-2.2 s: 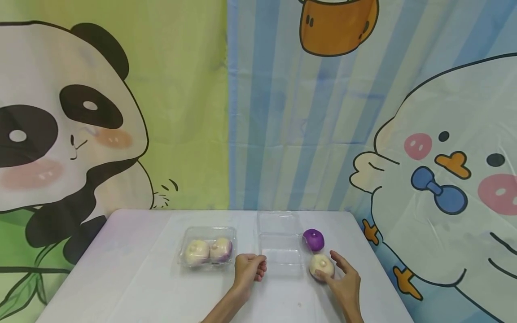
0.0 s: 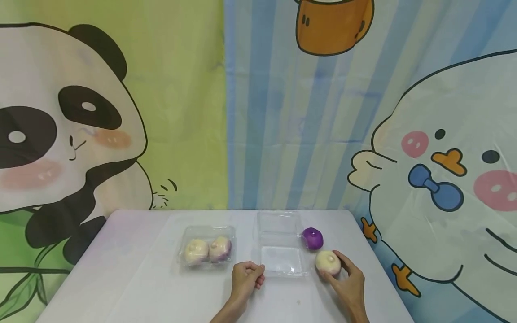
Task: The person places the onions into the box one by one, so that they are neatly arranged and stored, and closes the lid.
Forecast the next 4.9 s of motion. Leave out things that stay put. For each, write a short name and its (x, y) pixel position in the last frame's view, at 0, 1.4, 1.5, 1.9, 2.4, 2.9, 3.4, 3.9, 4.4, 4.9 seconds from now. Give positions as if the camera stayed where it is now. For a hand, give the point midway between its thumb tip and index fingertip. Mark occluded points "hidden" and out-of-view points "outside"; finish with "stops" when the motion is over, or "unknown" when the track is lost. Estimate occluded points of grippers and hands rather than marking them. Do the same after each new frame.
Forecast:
white peeled onion: (327, 264) (326, 259) (326, 258) (324, 258) (320, 256) (314, 255) (312, 255) (306, 254) (301, 255) (296, 255)
right hand: (327, 262) (325, 257) (325, 256) (323, 256) (318, 254) (313, 254) (309, 253) (304, 253) (299, 253) (294, 255)

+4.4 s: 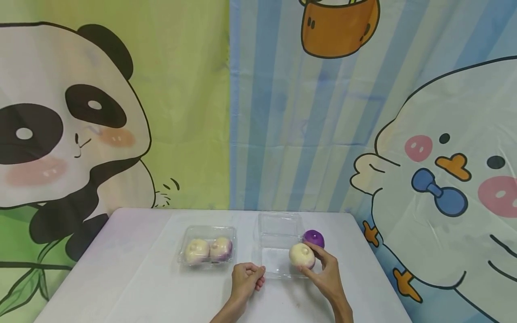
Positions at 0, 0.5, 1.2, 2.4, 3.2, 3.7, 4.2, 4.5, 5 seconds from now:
white peeled onion: (302, 257) (297, 257) (290, 256) (279, 258) (273, 259) stops
right hand: (299, 255) (294, 257) (287, 256) (276, 258) (271, 259) stops

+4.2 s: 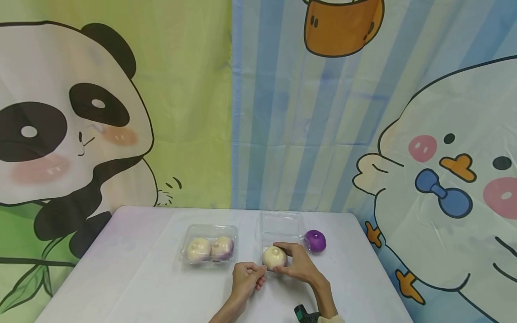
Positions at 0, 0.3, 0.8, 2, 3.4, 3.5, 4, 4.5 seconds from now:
right hand: (270, 259) (271, 259) (271, 258) (280, 251) (312, 235) (314, 235) (317, 238) (316, 241)

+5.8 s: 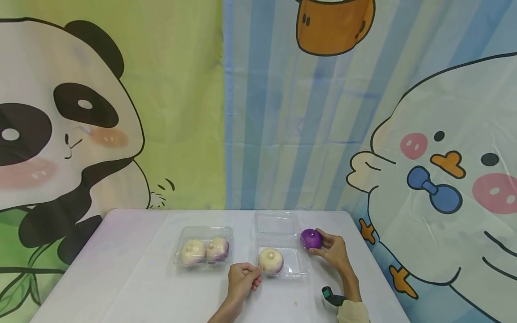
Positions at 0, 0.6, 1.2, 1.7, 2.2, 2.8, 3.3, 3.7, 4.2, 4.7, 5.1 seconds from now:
purple onion: (312, 239) (313, 239) (317, 241) (318, 242) (319, 242) (319, 242) (317, 243) (314, 244) (310, 246) (307, 249) (305, 250)

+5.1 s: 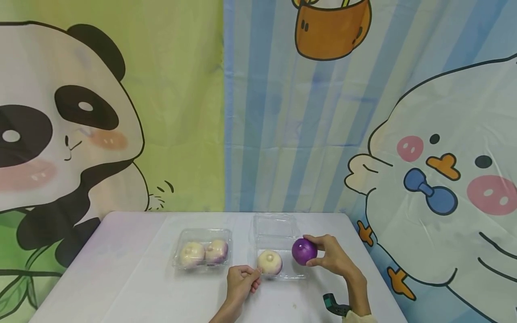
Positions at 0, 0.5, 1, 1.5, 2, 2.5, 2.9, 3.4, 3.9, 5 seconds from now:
purple onion: (304, 251) (302, 253) (299, 254) (297, 256) (296, 257) (295, 258) stops
right hand: (302, 251) (299, 253) (298, 254) (295, 255) (294, 257) (293, 258) stops

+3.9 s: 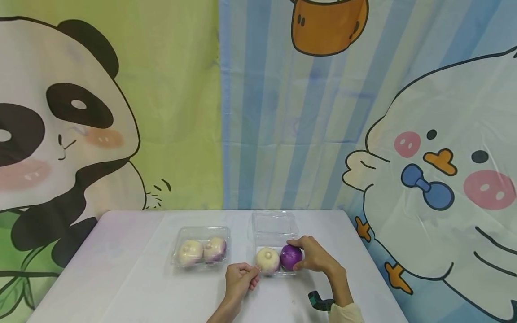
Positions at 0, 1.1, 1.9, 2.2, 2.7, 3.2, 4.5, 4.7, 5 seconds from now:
right hand: (289, 258) (288, 257) (288, 243) (293, 233) (303, 230) (301, 233) (297, 230) stops

